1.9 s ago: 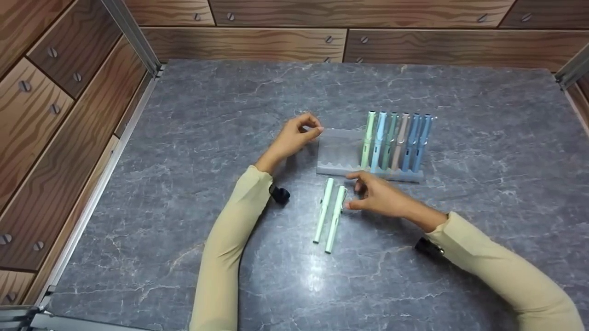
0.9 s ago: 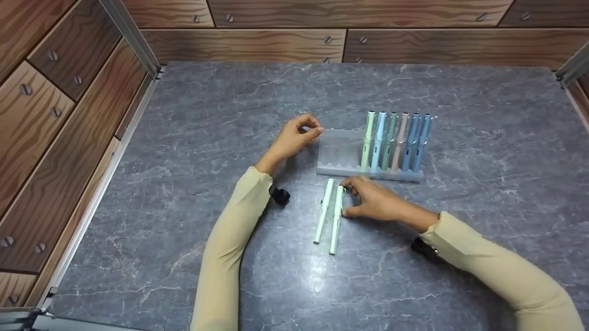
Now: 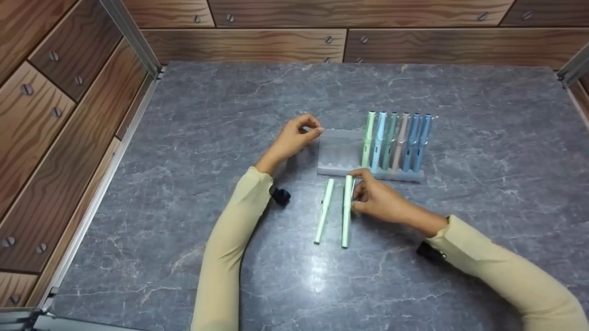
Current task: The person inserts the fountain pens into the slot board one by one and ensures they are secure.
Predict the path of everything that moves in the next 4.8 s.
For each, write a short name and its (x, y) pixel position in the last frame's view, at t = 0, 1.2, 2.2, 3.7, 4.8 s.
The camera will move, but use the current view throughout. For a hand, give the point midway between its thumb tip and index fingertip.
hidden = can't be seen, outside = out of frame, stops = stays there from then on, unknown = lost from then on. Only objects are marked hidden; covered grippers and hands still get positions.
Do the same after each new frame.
light green fountain pen: (347, 211) (358, 191) (356, 156) (359, 143) (357, 141)
right hand: (358, 193) (367, 175) (367, 146) (368, 134) (366, 131)

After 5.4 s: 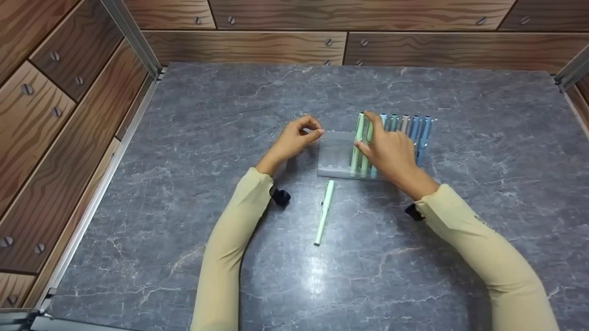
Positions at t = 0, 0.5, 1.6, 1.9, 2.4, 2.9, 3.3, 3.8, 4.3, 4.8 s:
light green fountain pen: (324, 212) (324, 212) (324, 212) (324, 212) (324, 213) (325, 213) (329, 217) (335, 217) (336, 210) (342, 183)
right hand: (366, 134) (358, 151) (335, 192) (332, 194) (331, 194) (331, 195) (333, 199) (336, 199) (338, 191) (350, 167)

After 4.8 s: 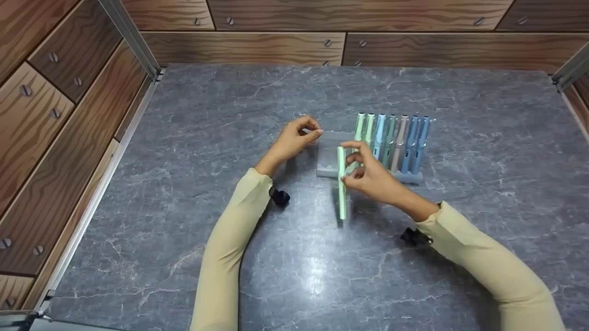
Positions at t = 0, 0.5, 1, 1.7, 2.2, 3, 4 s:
light green fountain pen: (341, 183) (346, 160) (349, 147) (349, 144) (347, 146) (346, 143) (346, 141)
right hand: (349, 167) (357, 147) (360, 137) (358, 138) (356, 141) (353, 136) (354, 133)

